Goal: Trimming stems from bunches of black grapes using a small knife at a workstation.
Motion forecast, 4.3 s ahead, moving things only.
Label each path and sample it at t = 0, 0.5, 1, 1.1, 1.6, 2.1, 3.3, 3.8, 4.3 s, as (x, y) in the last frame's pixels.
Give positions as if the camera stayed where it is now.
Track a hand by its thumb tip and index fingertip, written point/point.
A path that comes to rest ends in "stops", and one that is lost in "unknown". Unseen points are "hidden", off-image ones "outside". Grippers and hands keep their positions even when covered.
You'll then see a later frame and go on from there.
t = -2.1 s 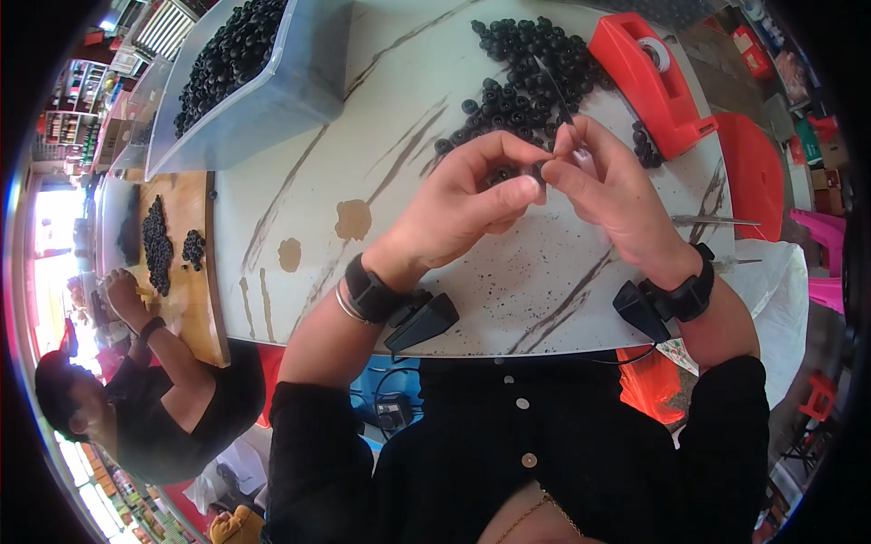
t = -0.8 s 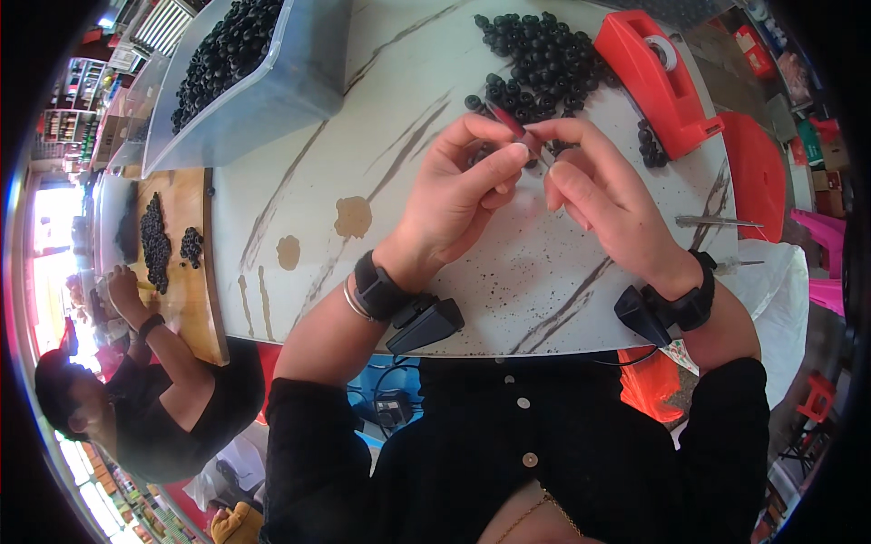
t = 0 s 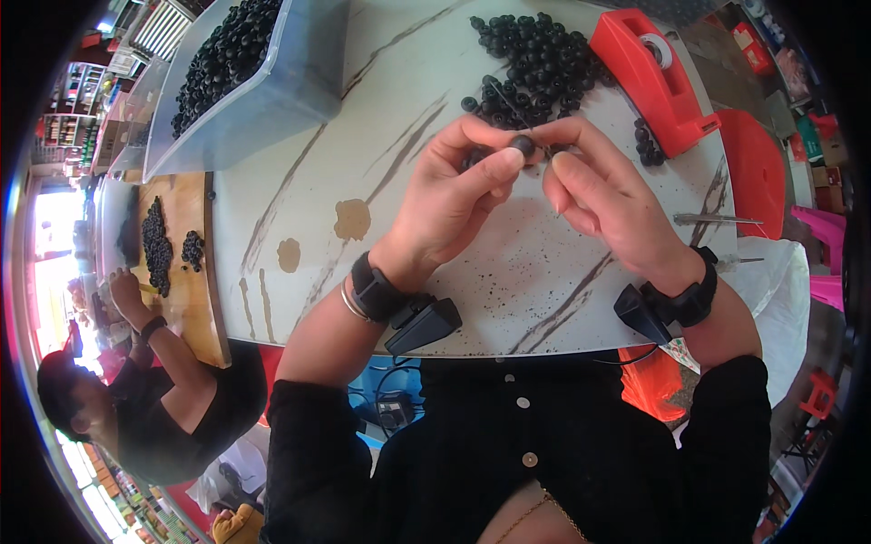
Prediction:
small knife: (531, 133) (550, 127) (568, 107) (566, 107) (564, 112) (556, 125) (535, 158) (538, 152) (552, 126)
black grape: (521, 147) (543, 171) (471, 139) hidden hidden hidden hidden hidden hidden
black grape: hidden hidden hidden hidden (508, 163) (515, 144) (522, 144) (518, 154) (543, 176)
handful of black grapes: (475, 159) (498, 171) (464, 155) (451, 169) (471, 168) (461, 157) (467, 158) (466, 159) (488, 174)
left hand: (515, 159)/(510, 144) (538, 182)/(529, 169) (459, 114)/(472, 112) (463, 121)/(475, 127) (506, 178)/(500, 158) (509, 154)/(528, 135) (511, 157)/(503, 145) (512, 161)/(504, 149) (537, 183)/(531, 168)
right hand: (562, 163)/(536, 147) (556, 166)/(544, 159) (571, 152)/(548, 141) (570, 151)/(547, 141) (565, 156)/(545, 145) (560, 173)/(543, 144) (554, 179)/(533, 144) (558, 175)/(536, 149) (557, 169)/(543, 163)

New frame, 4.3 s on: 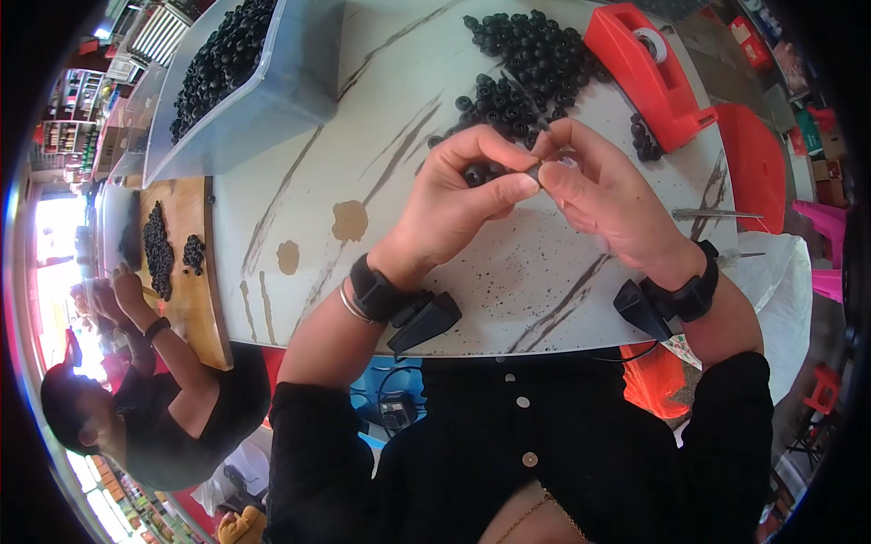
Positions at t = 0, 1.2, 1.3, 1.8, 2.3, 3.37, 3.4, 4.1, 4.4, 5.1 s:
small knife: (543, 124) (534, 148) (527, 136) (560, 104) (578, 104) (569, 104) (569, 104) (528, 150) (527, 154) (532, 145)
black grape: (535, 174) (517, 150) (516, 148) (530, 168) hidden hidden hidden hidden hidden hidden
black grape: hidden hidden hidden hidden (485, 159) (528, 160) (529, 160) (516, 144) (514, 141) (512, 151)
handful of black grapes: (480, 174) (464, 159) (461, 161) (477, 169) (434, 148) (475, 168) (475, 167) (459, 159) stops
left hand: (530, 181)/(523, 167) (511, 161)/(499, 149) (511, 160)/(500, 148) (514, 167)/(519, 149) (476, 126)/(471, 141) (525, 168)/(537, 147) (524, 167)/(537, 146) (506, 152)/(504, 136) (504, 152)/(502, 134) (508, 159)/(503, 145)
right hand: (548, 167)/(535, 161) (556, 171)/(534, 139) (559, 164)/(533, 139) (555, 163)/(538, 131) (567, 143)/(547, 129) (548, 164)/(560, 150) (549, 164)/(561, 150) (554, 160)/(525, 138) (549, 172)/(525, 136) (554, 166)/(532, 147)

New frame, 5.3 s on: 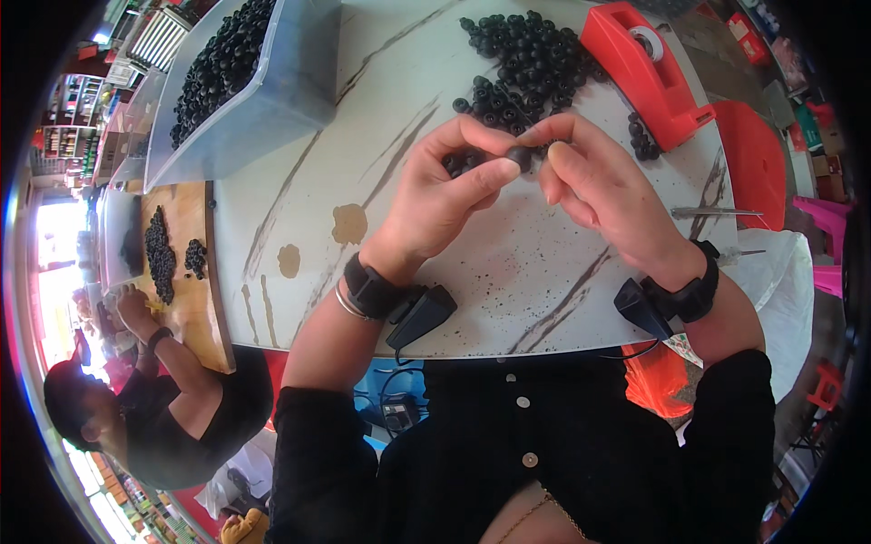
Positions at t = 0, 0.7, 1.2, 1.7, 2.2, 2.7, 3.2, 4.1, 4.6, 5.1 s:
small knife: (531, 141) (543, 134) (559, 125) (557, 105) (551, 100) (544, 128) (524, 146) (536, 133) (546, 110) (538, 129)
black grape: (429, 143) (429, 143) (429, 143) (429, 143) (454, 142) (508, 129) (512, 138) (533, 165) hidden hidden
left hand: (511, 169)/(506, 155) (510, 174)/(503, 165) (215, 57)/(219, 46) (304, 41)/(313, 14) (453, 157)/(447, 138) (493, 135)/(493, 113) (502, 150)/(501, 136) (521, 175)/(520, 153) (454, 128)/(464, 110) (483, 170)/(480, 147)
right hand: (555, 153)/(530, 145) (551, 176)/(528, 143) (556, 178)/(536, 147) (560, 161)/(541, 134) (563, 156)/(540, 133) (573, 136)/(538, 129) (547, 170)/(530, 132) (554, 157)/(531, 142) (551, 159)/(532, 136) unknown

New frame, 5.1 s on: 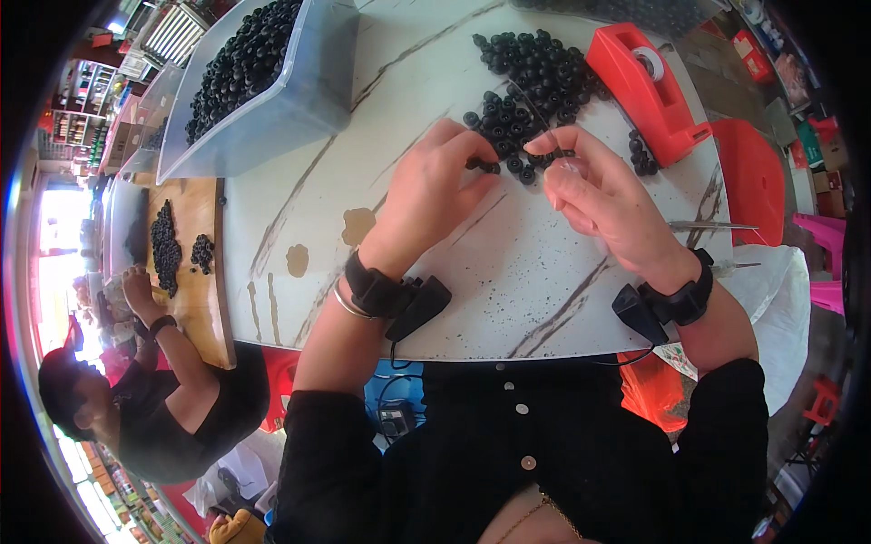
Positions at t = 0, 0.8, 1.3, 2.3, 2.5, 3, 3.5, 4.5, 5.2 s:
small knife: (544, 144) (531, 174) (532, 168) (554, 126) (552, 126) (546, 133) (530, 144) (528, 168) (528, 146)
black grape: (491, 167) (521, 156) (520, 165) hidden hidden hidden hidden hidden hidden
black grape: hidden hidden hidden (492, 174) (491, 172) (525, 167) (518, 158) stops
left hand: (489, 181)/(488, 159) (509, 170)/(510, 149) (509, 173)/(505, 159) (484, 149)/(491, 145) (490, 182)/(486, 165) (514, 169)/(521, 159) (513, 170)/(512, 158) (501, 167)/(503, 149) (503, 170)/(510, 148)

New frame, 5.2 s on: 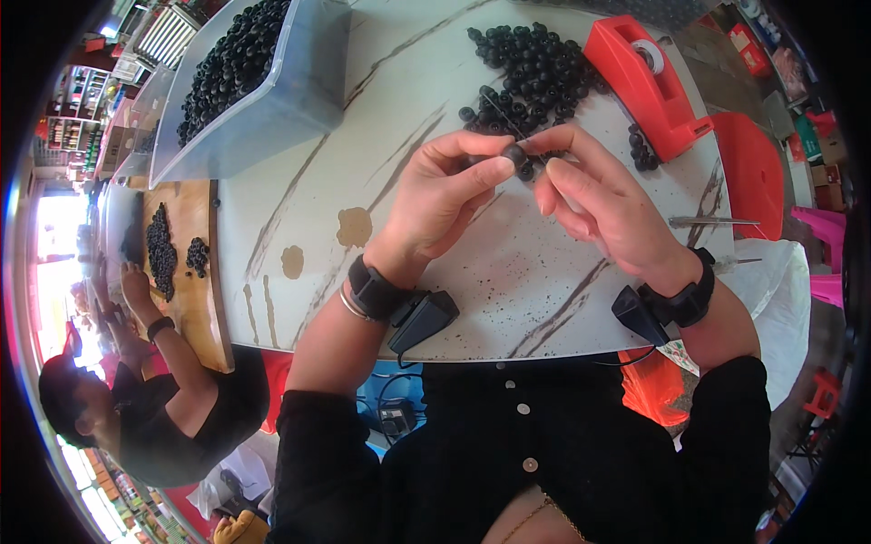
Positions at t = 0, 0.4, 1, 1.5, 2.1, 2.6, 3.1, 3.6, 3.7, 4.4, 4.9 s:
small knife: (527, 141) (543, 138) (547, 134) (527, 165) (530, 175) (531, 141) (560, 117) (556, 115) (557, 116) (540, 144) (530, 155)
black grape: (513, 156) (536, 181) (517, 161) (519, 155) (521, 160) (532, 175) (487, 143) hidden hidden hidden hidden
black grape: (515, 160) (515, 160) (515, 160) (515, 160) (515, 160) (515, 160) (515, 160) (511, 162) (512, 164) (531, 186) (522, 153)
left hand: (500, 167)/(508, 144) (529, 194)/(536, 170) (510, 174)/(510, 152) (507, 170)/(497, 154) (507, 174)/(510, 146) (519, 187)/(517, 167) (482, 138)/(491, 130) (506, 177)/(509, 157) (508, 175)/(506, 157) (529, 203)/(513, 180) (508, 165)/(504, 151)
right hand: (559, 164)/(529, 154) (547, 174)/(540, 166) (567, 156)/(534, 153) (549, 188)/(533, 150) (549, 192)/(535, 162) (550, 170)/(536, 160) (558, 160)/(542, 143) (559, 159)/(539, 145) (559, 159)/(538, 145) (545, 188)/(535, 167) (559, 165)/(533, 149)

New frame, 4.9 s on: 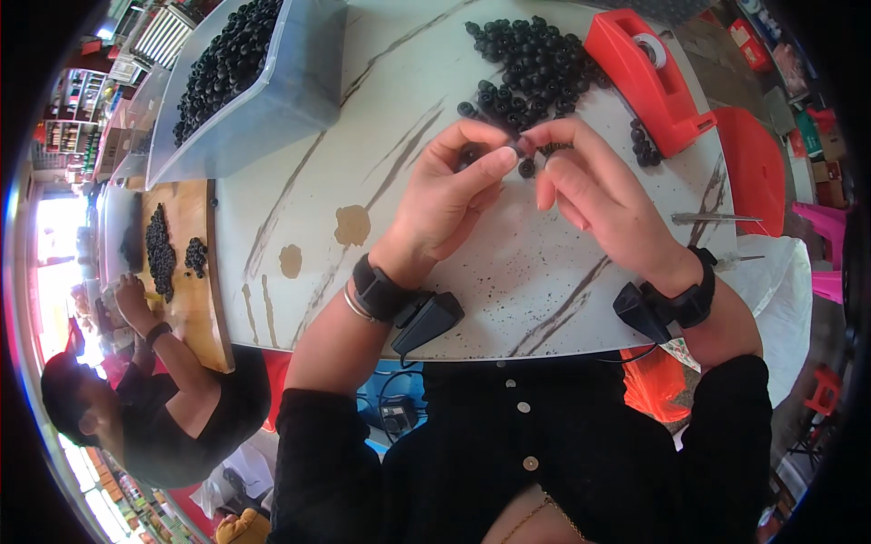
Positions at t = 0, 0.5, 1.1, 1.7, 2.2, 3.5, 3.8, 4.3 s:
small knife: (529, 151) (527, 161) (533, 143) (558, 112) (561, 105) (556, 114) (534, 133) (528, 163)
black grape: (527, 169) (527, 169) (527, 169) (527, 169) (528, 162) (513, 146) stops
left hand: (507, 161)/(503, 146) (507, 164)/(498, 154) (516, 173)/(509, 162) (512, 151)/(515, 150) (529, 176)/(519, 165) (512, 161)/(526, 128) (515, 159)/(514, 132) (508, 162)/(503, 140)
right hand: (560, 161)/(532, 145) (548, 182)/(534, 152) (554, 164)/(536, 157) (562, 152)/(539, 142) (569, 143)/(544, 135) (578, 131)/(545, 140) (569, 146)/(536, 140) (551, 184)/(533, 145)

